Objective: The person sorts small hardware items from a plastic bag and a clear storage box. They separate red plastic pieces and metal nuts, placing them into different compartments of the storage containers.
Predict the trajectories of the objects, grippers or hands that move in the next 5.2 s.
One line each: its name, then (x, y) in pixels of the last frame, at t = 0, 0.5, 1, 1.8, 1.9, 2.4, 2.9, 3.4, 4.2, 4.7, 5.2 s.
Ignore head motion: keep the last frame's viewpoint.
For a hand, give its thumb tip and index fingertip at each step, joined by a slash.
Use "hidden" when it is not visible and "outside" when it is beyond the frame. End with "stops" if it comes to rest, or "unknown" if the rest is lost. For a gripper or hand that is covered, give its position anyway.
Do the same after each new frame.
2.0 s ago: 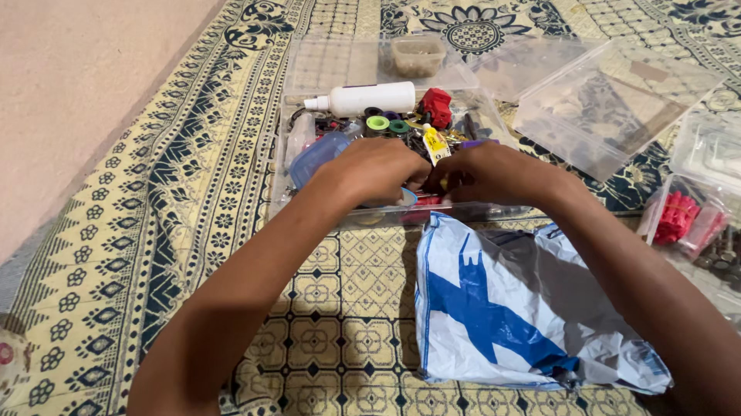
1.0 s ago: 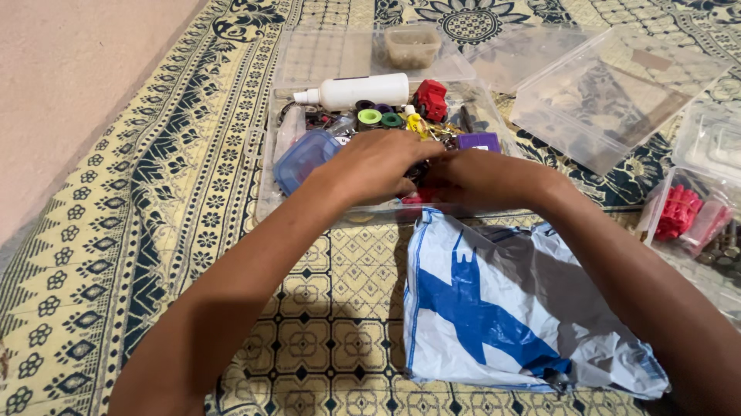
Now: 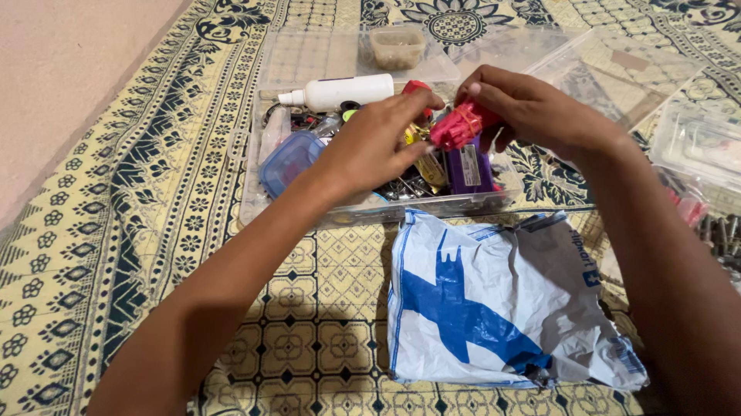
bundle of red plastic wall plugs: (462, 125) (442, 136) (445, 137) outside outside outside outside (740, 229) outside stops
bundle of long metal bolts: (720, 237) (720, 237) (720, 237) (720, 237) (720, 237) outside outside outside stops
left hand: (441, 146)/(446, 99) (425, 158)/(431, 122) (445, 159)/(441, 106) (665, 327)/(680, 269) (660, 332)/(687, 271) (630, 317)/(693, 266) (630, 316)/(697, 266) (629, 316)/(690, 267) outside/(727, 307) (698, 305)/(711, 302) outside/(731, 291)
right hand: (473, 84)/(460, 107) (449, 86)/(443, 117) (441, 92)/(434, 112) outside outside (734, 189)/(712, 206) outside (726, 213)/(737, 197) outside outside outside

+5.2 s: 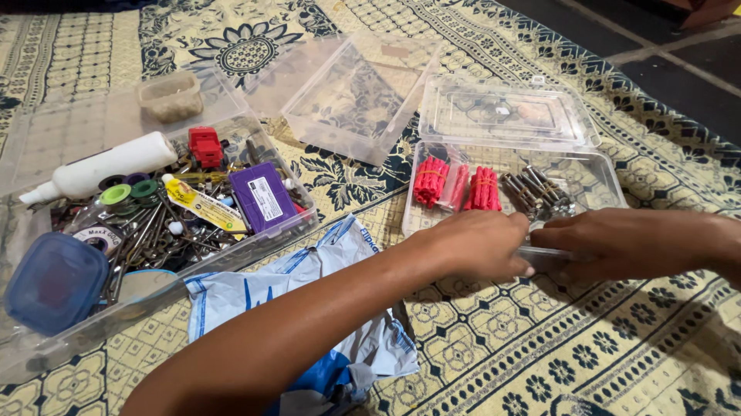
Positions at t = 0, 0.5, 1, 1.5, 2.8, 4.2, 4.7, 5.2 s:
bunch of small metal nuts and sockets: hidden (420, 235) (286, 265) (286, 287) (298, 290) (296, 301) (297, 296) (304, 297)
left hand: (527, 270)/(509, 236) (422, 255)/(407, 219) (266, 296)/(261, 281) (278, 303)/(282, 288) (292, 308)/(281, 284) (289, 310)/(287, 284) (288, 308)/(285, 291) (290, 306)/(282, 282)
right hand: (559, 277)/(541, 261) (526, 237)/(527, 241) (298, 274)/(288, 271) (304, 284)/(291, 277) (305, 289)/(286, 266) (305, 335)/(285, 276) (306, 326)/(298, 283) (328, 317)/(306, 282)

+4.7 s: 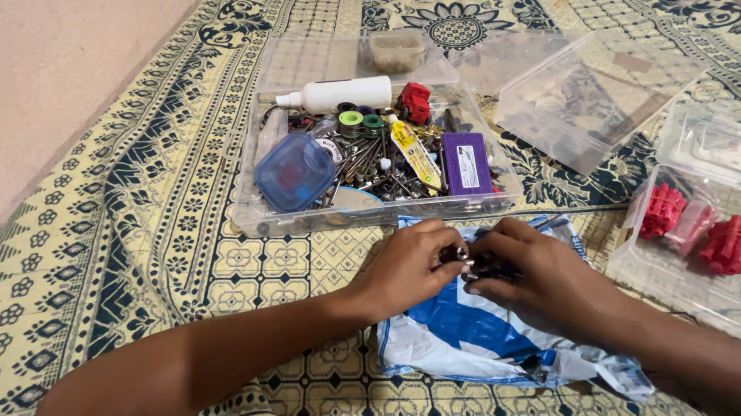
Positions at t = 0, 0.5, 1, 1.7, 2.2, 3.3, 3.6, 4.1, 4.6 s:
bunch of small metal nuts and sockets: (472, 263) (473, 267) (470, 264) (478, 237) (474, 257) (473, 249) (473, 252) stops
left hand: (461, 270)/(459, 256) (462, 270)/(459, 246) (462, 269)/(461, 253) (451, 245)/(448, 235) (466, 269)/(457, 248) (465, 267)/(465, 229) (469, 268)/(464, 243) (464, 265)/(472, 237) (463, 260)/(474, 228)
right hand: (471, 294)/(470, 253) (483, 295)/(469, 257) (487, 283)/(476, 257) (491, 254)/(498, 238) (471, 275)/(475, 245) (478, 264)/(478, 252) (476, 266)/(477, 247) (487, 276)/(481, 245) (485, 269)/(480, 241)

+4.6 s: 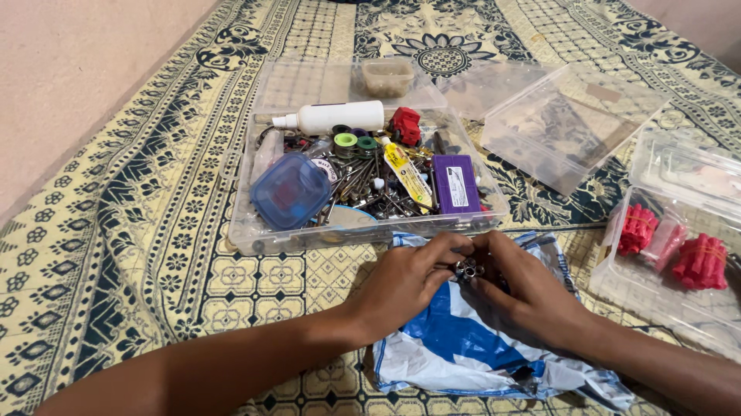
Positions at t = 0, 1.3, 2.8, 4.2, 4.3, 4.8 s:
left hand: (453, 274)/(463, 242) (454, 280)/(467, 246) (465, 295)/(462, 276) (432, 316)/(438, 289) (431, 315)/(437, 288) (456, 295)/(455, 272)
right hand: (474, 283)/(469, 255) (463, 292)/(469, 260) stops

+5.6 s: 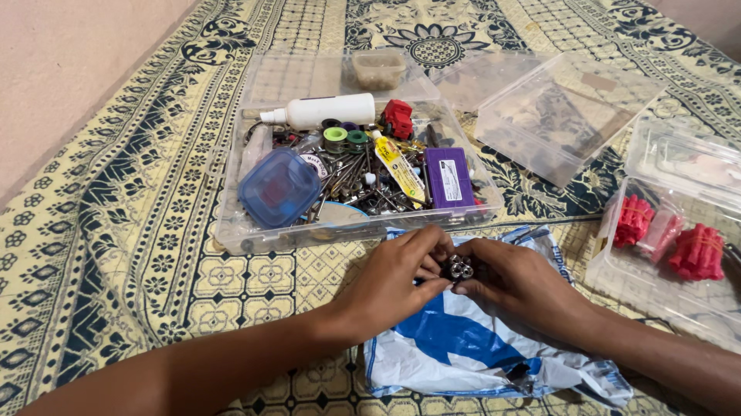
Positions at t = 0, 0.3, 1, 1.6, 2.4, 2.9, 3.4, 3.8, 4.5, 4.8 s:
left hand: (447, 285)/(446, 257) (451, 286)/(466, 253) (453, 287)/(471, 271) (452, 287)/(467, 269) stops
right hand: (453, 290)/(455, 258) (455, 290)/(463, 268) (462, 288)/(452, 268) (467, 288)/(460, 271) (481, 281)/(466, 236) (481, 280)/(465, 229) (472, 285)/(465, 240) (484, 284)/(479, 258) (480, 282)/(480, 264) (478, 283)/(479, 265)

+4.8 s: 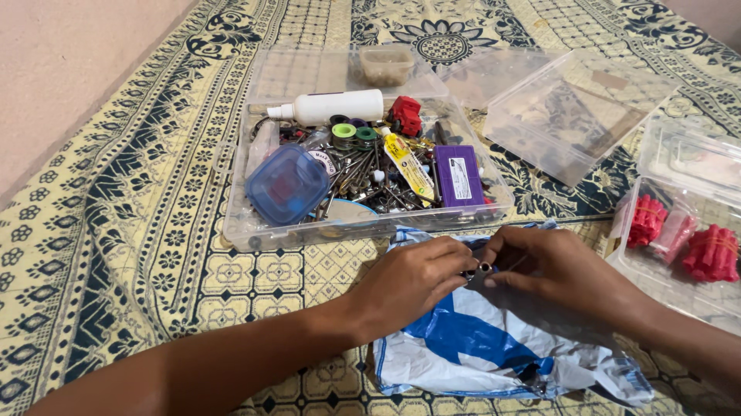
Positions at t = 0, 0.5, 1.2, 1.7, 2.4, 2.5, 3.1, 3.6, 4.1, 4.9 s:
left hand: (460, 287)/(473, 265) (461, 286)/(473, 267) (461, 288)/(473, 268) (464, 290)/(480, 252) (458, 283)/(477, 239) (459, 283)/(477, 239) (458, 289)/(471, 231) stops
right hand: (487, 281)/(488, 263) (498, 280)/(480, 256) (480, 283)/(481, 254) (476, 286)/(471, 255) (476, 284)/(471, 253) (474, 285)/(471, 253) (473, 289)/(463, 242) stops

